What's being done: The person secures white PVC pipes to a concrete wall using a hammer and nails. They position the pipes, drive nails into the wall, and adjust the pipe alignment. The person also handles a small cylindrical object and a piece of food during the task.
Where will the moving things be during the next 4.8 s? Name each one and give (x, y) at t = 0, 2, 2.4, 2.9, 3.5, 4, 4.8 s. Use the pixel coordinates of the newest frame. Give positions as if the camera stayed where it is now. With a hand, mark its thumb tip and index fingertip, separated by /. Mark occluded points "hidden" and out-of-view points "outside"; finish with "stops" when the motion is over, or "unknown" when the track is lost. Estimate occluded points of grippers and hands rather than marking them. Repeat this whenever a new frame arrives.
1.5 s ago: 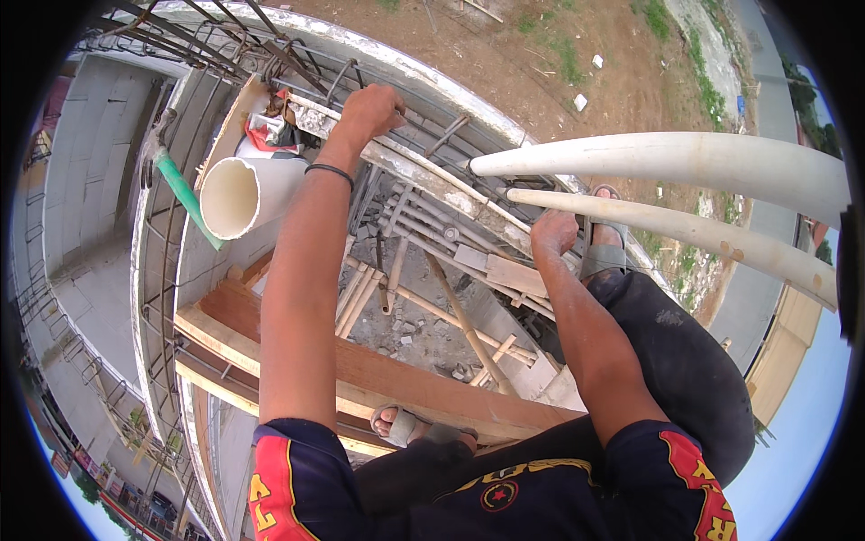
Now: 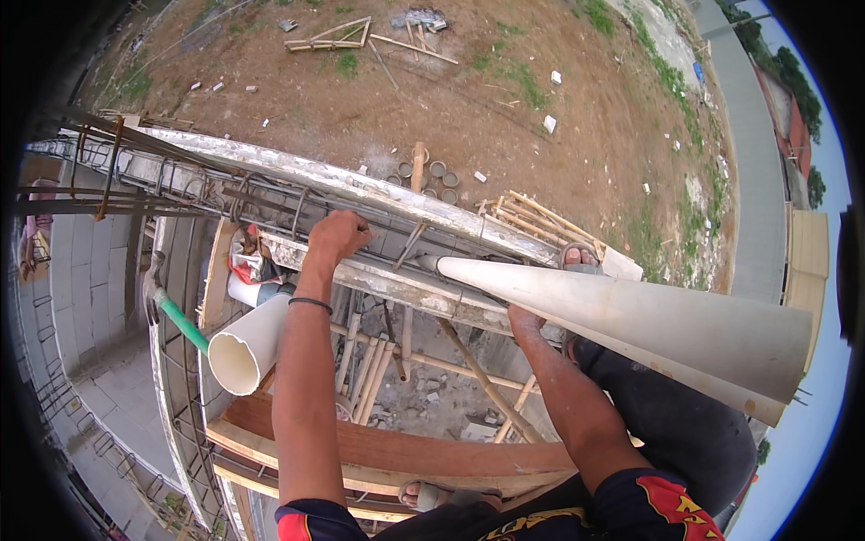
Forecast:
left hand: (366, 236)/(365, 231) (362, 240)/(362, 236) (354, 234)/(353, 231) (368, 233)/(362, 227) (366, 233)/(363, 227) (372, 277)/(362, 237) (374, 276)/(362, 241)

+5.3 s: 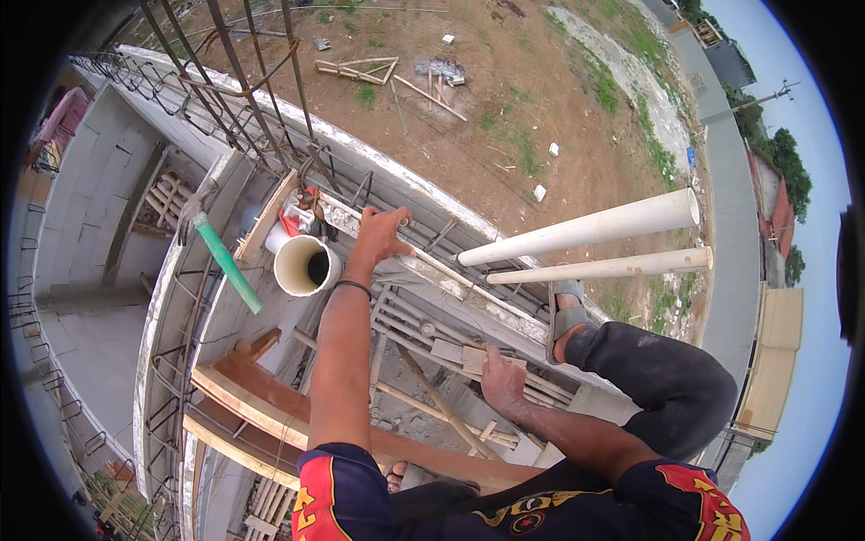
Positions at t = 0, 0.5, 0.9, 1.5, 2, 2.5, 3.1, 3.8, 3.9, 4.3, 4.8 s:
left hand: (409, 255)/(406, 224) (408, 240)/(402, 217) (400, 219)/(396, 207) (408, 208)/(411, 222) (400, 233)/(404, 218) (403, 229)/(404, 217) (388, 234)/(406, 214) (403, 223)/(404, 210) (399, 225)/(400, 215) (390, 226)/(395, 212) (398, 229)/(398, 213)
right hand: (486, 356)/(488, 338) (428, 225)/(427, 225) (423, 227)/(419, 226) (415, 224)/(410, 221) (414, 211)/(407, 210) (426, 248)/(427, 232) (424, 218)/(420, 206) (411, 200)/(408, 202) (411, 198)/(408, 201) (395, 213)/(405, 212) (408, 203)/(411, 207)

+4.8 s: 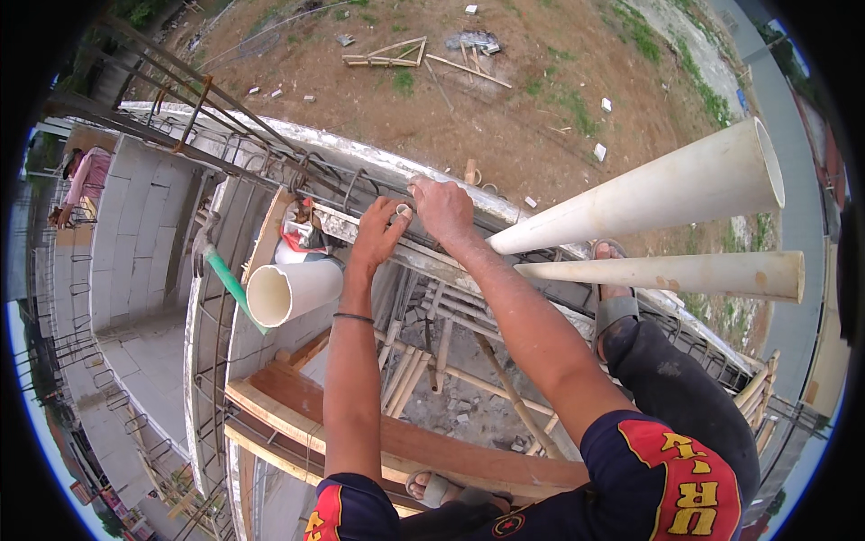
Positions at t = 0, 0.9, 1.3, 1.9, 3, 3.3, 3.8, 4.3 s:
left hand: (409, 224)/(407, 205) (411, 217)/(404, 201) (409, 217)/(403, 204) (410, 219)/(406, 206) (408, 219)/(403, 218) (408, 226)/(409, 225) stops
right hand: (412, 194)/(419, 197) (402, 175)/(404, 177) (402, 185)/(403, 187) (409, 193)/(411, 196) (435, 238)/(439, 228) stops

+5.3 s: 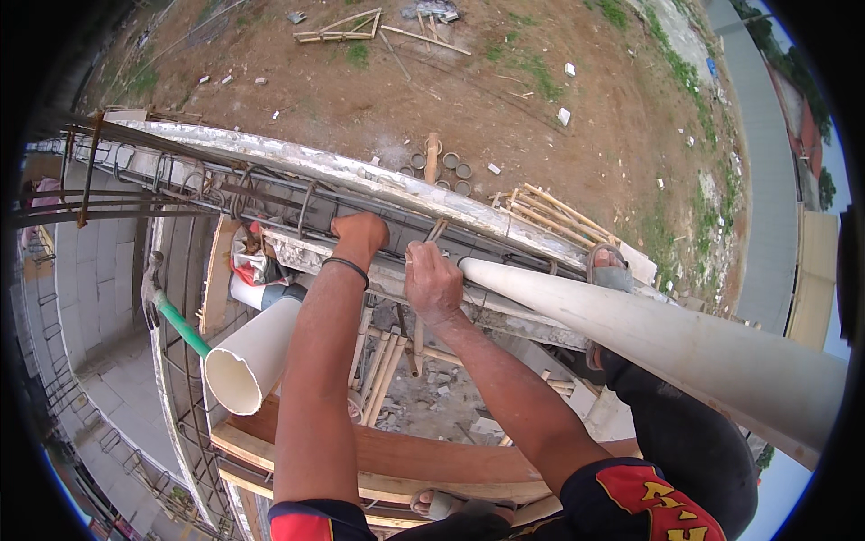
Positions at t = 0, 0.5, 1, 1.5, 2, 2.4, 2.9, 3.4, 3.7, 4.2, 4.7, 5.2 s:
left hand: (373, 240)/(369, 236) (376, 238)/(371, 237) (382, 232)/(372, 237) (383, 254)/(376, 234) (385, 243)/(374, 234) (379, 219)/(368, 238) (373, 216)/(358, 239) (377, 206)/(370, 230) stops
right hand: (408, 259)/(411, 249) (410, 258)/(412, 246) (406, 258)/(410, 249) (406, 262)/(410, 249) (406, 259)/(409, 246) (398, 242)/(406, 240) (386, 230)/(384, 227) (382, 230)/(385, 229) (386, 237)/(387, 230) (383, 248)/(387, 237) (389, 257)/(393, 250) (390, 256)/(392, 250)

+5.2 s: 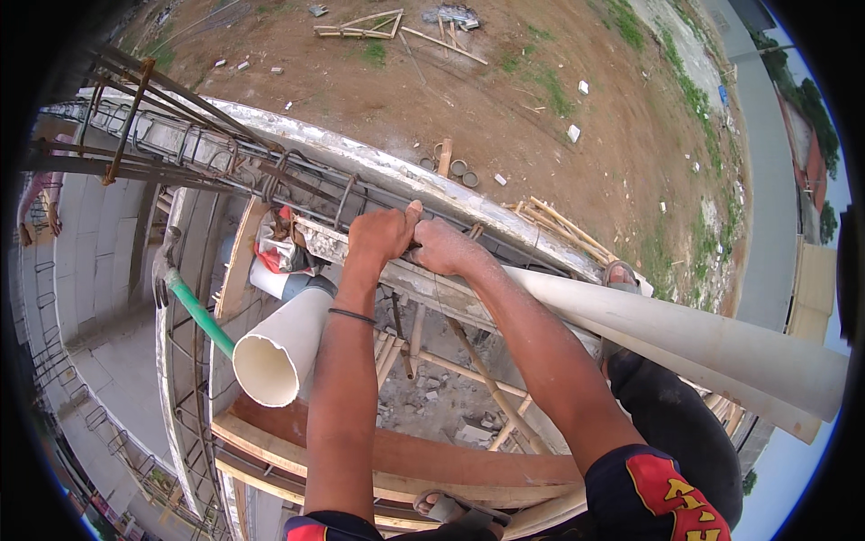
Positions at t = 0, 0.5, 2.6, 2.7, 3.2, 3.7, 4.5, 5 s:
left hand: (417, 204)/(393, 233) (419, 197)/(396, 224) (413, 210)/(404, 200) (410, 213)/(401, 204) (413, 228)/(409, 209) (409, 228)/(405, 210) (422, 229)/(412, 206) (416, 210)/(439, 188)
right hand: (417, 255)/(419, 249) (415, 233)/(419, 230) (407, 204)/(431, 190) (408, 205)/(432, 193) (407, 218)/(427, 203) (404, 222)/(423, 214) (407, 217)/(424, 211) (460, 187)/(442, 194)

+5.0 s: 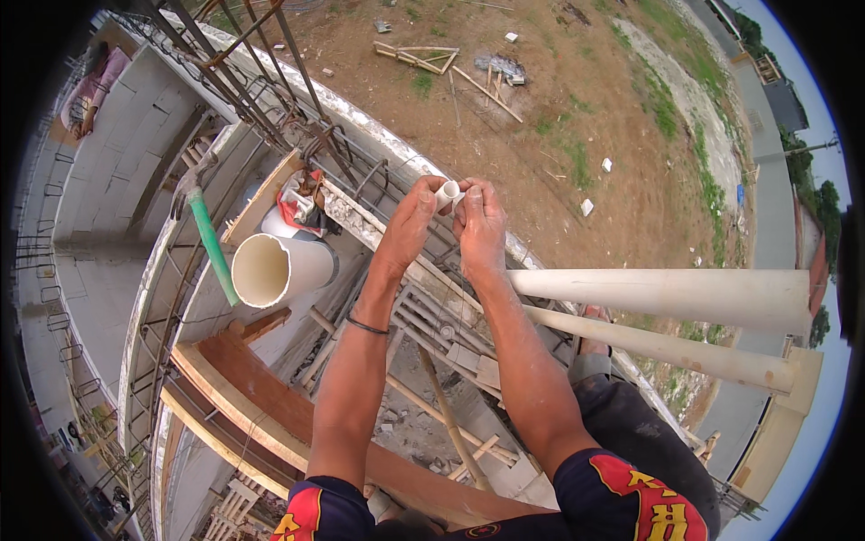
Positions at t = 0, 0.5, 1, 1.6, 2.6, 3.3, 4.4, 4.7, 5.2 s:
short thin white PVC pipe: (446, 195) (439, 194) (436, 197) (442, 199) (438, 202) (435, 215) (430, 214) (432, 215) (437, 211)
left hand: (431, 189)/(453, 184) (430, 190)/(438, 184) (434, 199)/(441, 169) (440, 198)/(449, 192) (427, 198)/(425, 207) (423, 212)/(425, 209) (415, 250)/(422, 203) (413, 245)/(424, 203) (428, 226)/(432, 199)
right hand: (470, 187)/(453, 190) (452, 197)/(447, 207) (448, 212)/(445, 187) (430, 271)/(431, 252) (449, 198)/(450, 196) (420, 250)/(430, 230) (395, 248)/(416, 271) (407, 265)/(415, 292) (432, 274)/(442, 274)

